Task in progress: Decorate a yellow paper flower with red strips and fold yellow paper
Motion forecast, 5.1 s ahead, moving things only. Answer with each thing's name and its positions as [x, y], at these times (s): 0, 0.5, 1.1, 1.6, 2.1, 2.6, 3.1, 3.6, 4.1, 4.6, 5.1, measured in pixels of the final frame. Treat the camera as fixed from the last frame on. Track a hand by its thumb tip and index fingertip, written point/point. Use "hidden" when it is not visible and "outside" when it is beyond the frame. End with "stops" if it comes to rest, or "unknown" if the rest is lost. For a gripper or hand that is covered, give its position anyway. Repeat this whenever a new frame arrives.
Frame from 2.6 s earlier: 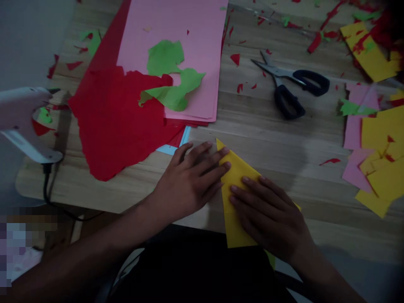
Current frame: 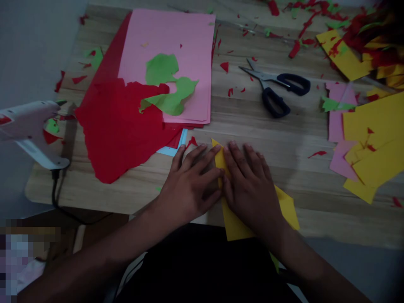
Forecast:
folded yellow paper sheet: [245, 202] [241, 198] [256, 205] [258, 205] [321, 268] hidden [261, 168] [262, 177] [238, 194] [235, 194] [234, 193]
left hand: [220, 189]/[221, 176] [221, 190]/[225, 161] [254, 207]/[258, 171] [234, 189]/[232, 153] [227, 252]/[212, 233] unknown
right hand: [226, 177]/[222, 148] [246, 193]/[254, 164] [262, 202]/[277, 177] [277, 230]/[296, 207] [327, 273]/[301, 250] outside [268, 222]/[259, 207] [273, 179]/[261, 168] [242, 188]/[238, 169] [233, 198]/[225, 177] [232, 198]/[223, 174]

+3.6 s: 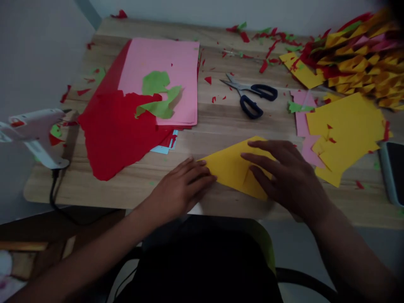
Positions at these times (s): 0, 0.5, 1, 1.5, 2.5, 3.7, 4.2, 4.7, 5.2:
folded yellow paper sheet: [241, 167] [223, 184] [221, 184] [220, 184] [220, 182] [225, 195] [235, 163] [220, 169] [220, 169]
left hand: [205, 187]/[215, 179] [208, 180]/[212, 166] [206, 194]/[210, 164] [207, 194]/[210, 164] [212, 182]/[214, 151] [210, 204]/[215, 197] [207, 164]/[215, 154] [211, 178]/[212, 150] [210, 180]/[224, 161]
right hand: [251, 168]/[240, 158] [227, 179]/[223, 162] [220, 189]/[211, 170] [219, 189]/[210, 167] [218, 187]/[209, 166] [278, 205]/[273, 207] [253, 167]/[259, 175] [252, 189]/[230, 172] [238, 194]/[220, 175]

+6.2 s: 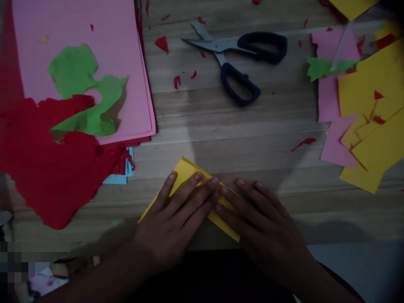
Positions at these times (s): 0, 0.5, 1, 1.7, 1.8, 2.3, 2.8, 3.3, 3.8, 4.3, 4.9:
folded yellow paper sheet: [201, 194] [205, 194] [210, 195] [203, 195] [203, 197] [196, 214] [191, 209] [202, 178] [209, 181] [204, 199] [205, 201]
left hand: [194, 213]/[217, 191] [191, 211]/[215, 191] [192, 215]/[218, 192] [188, 196]/[187, 163] [191, 189]/[189, 156] [165, 208]/[170, 207] [168, 248]/[160, 243] [191, 213]/[199, 203] [193, 214]/[194, 206] [213, 247]/[221, 226] [193, 247]/[188, 222]
right hand: [238, 225]/[214, 206] [238, 230]/[222, 214] [246, 235]/[236, 218] [253, 234]/[247, 218] [251, 232]/[246, 218] [230, 216]/[227, 207] [245, 229]/[237, 234] [239, 199]/[221, 190] [265, 195]/[277, 171] [228, 227]/[220, 206] [225, 234]/[217, 213]

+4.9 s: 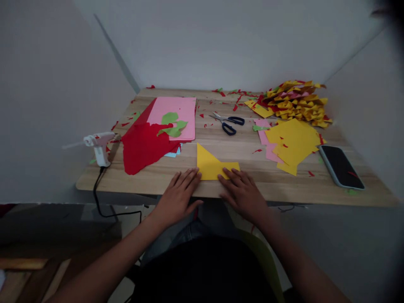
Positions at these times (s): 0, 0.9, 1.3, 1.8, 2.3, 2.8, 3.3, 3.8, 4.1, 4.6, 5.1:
folded yellow paper sheet: [213, 167] [208, 165] [213, 166] [208, 164] [215, 154] [218, 140] [199, 130] [213, 141] [208, 151] [206, 154] [204, 150]
left hand: [201, 201]/[203, 177] [207, 146]/[203, 156] [203, 168]/[206, 165] [201, 170]/[206, 161] [198, 162]/[211, 158] [211, 140]/[211, 122] [200, 121]/[194, 126] [200, 131]/[194, 131] [206, 123]/[203, 130] [213, 133]/[211, 138] [212, 129]/[208, 134]
right hand: [222, 194]/[218, 179] [225, 158]/[227, 165] [227, 163]/[227, 165] [212, 177]/[212, 161] [233, 158]/[233, 158] [216, 128]/[219, 130] [229, 116]/[217, 120] [220, 124]/[217, 137] [211, 140]/[215, 145] [213, 134]/[215, 140] [213, 134]/[217, 140]

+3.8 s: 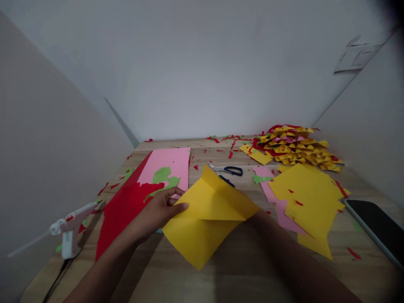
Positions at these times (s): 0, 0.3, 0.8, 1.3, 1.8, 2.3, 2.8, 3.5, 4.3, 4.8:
folded yellow paper sheet: [207, 215] [203, 227] [202, 227] [200, 221] [199, 220] [201, 227] [199, 215] [203, 206] [204, 229] [215, 224]
left hand: [190, 206]/[185, 200] [198, 189]/[197, 192] [210, 195]/[207, 199] [207, 192]/[204, 195] [204, 190]/[200, 194] [209, 198]/[206, 202] [203, 188]/[199, 191] [200, 183]/[196, 187] [206, 201]/[206, 203] [205, 198]/[205, 199]
right hand: [214, 193]/[213, 203] [206, 210]/[212, 213] [208, 198]/[213, 203] [209, 197]/[215, 202] [217, 195]/[221, 201] [206, 200]/[212, 204] [214, 197]/[218, 201] [231, 183]/[231, 188] [212, 204]/[219, 206] [219, 198]/[227, 201]

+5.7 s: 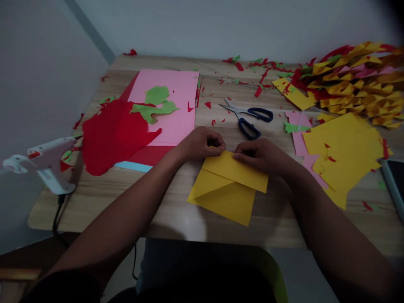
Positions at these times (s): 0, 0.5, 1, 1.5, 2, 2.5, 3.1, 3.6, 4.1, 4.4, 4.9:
folded yellow paper sheet: [229, 185] [234, 181] [230, 183] [219, 183] [230, 176] [229, 166] [238, 204] [211, 196] [211, 193] [211, 187] [219, 190]
left hand: [220, 153]/[222, 154] [221, 150]/[222, 150] [228, 146]/[226, 144] [224, 151]/[224, 151] [221, 143]/[220, 145] [218, 110]/[219, 112] [258, 221]/[249, 196] [233, 216]/[236, 195] [241, 217]/[239, 196] [241, 216]/[242, 195] [241, 205]/[244, 180]
right hand: [232, 159]/[240, 165] [238, 155]/[245, 161] [234, 155]/[243, 162] [229, 155]/[233, 161] [239, 149]/[242, 154] [242, 142]/[246, 148] [248, 193]/[244, 173] [244, 190]/[241, 185] [246, 190]/[244, 185] [251, 177]/[247, 173] [257, 182]/[248, 167]

